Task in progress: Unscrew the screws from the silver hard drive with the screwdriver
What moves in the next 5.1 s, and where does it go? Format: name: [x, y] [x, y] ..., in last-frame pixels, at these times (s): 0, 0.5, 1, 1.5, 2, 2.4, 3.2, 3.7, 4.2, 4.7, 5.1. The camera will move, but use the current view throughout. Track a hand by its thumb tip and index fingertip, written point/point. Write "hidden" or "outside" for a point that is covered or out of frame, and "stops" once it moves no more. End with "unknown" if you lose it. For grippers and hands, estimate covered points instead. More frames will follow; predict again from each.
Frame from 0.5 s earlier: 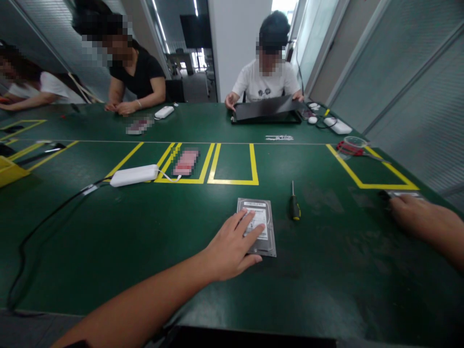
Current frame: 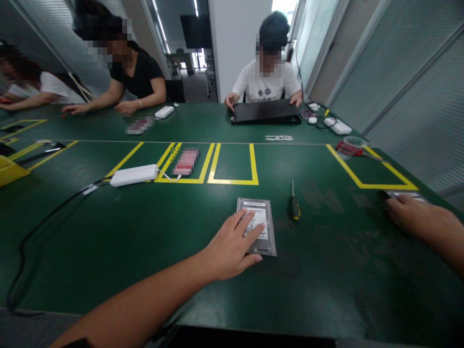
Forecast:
small metal screw: hidden hidden [262, 213] [249, 224] [249, 222] [251, 220] [246, 216] hidden hidden hidden hidden
left hand: [260, 260]/[264, 226] [260, 261]/[264, 227] [248, 232]/[251, 222] [246, 228]/[250, 225] [247, 224]/[250, 222] [248, 222]/[249, 221] [244, 217]/[245, 219] [237, 191]/[237, 196] [240, 196]/[241, 199] stops
right hand: [388, 213]/[393, 211] [364, 195]/[372, 199] [263, 210]/[264, 218] [250, 222]/[251, 232] [250, 221]/[251, 230] [252, 219]/[254, 229] [256, 229]/[252, 224] [242, 259]/[234, 231] [243, 255]/[233, 232] stops

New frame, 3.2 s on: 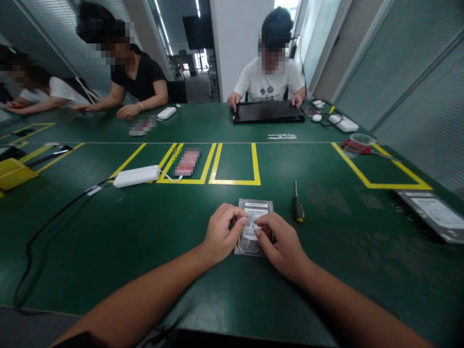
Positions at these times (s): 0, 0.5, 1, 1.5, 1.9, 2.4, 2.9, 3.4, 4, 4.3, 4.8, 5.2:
black and yellow screwdriver: [298, 206] [298, 206] [298, 206] [298, 206] [298, 206] [298, 206] [298, 206] [298, 206] [296, 199] [305, 189] [277, 161] [256, 167]
left hand: [245, 218]/[246, 220] [238, 192]/[238, 196] [241, 197]/[242, 200] [239, 195]/[238, 199] [239, 197]/[239, 200] [238, 199]/[239, 202] [238, 200]/[239, 202] [239, 200]/[239, 202] [236, 202]/[236, 195] [237, 201]/[240, 198] [238, 201]/[240, 201] [238, 201]/[240, 202]
right hand: [257, 231]/[253, 226] [243, 262]/[235, 233] [244, 257]/[234, 234] [245, 259]/[233, 238] [246, 258]/[234, 237] [245, 259]/[234, 237] [246, 258]/[234, 237] [265, 227]/[263, 214] [291, 207]/[298, 205] [301, 195]/[308, 189] [283, 152]/[284, 152] [256, 150]/[257, 154]

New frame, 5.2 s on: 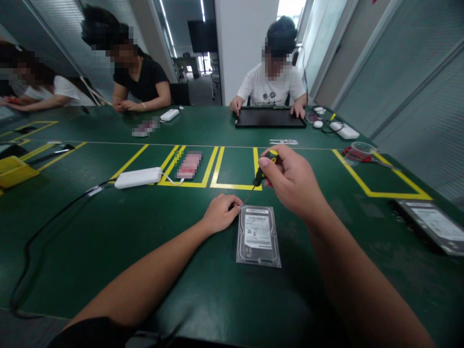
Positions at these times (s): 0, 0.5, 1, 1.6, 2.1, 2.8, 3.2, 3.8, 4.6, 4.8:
black and yellow screwdriver: [260, 176] [255, 179] [252, 180] stops
right hand: [261, 159]/[261, 162] [254, 168]/[256, 169] [250, 171]/[253, 172] [249, 172]/[248, 169] [249, 176]/[249, 167] [246, 176]/[244, 169] [253, 175]/[247, 168] [253, 175]/[248, 168] [249, 175]/[249, 169] [254, 175]/[248, 168]

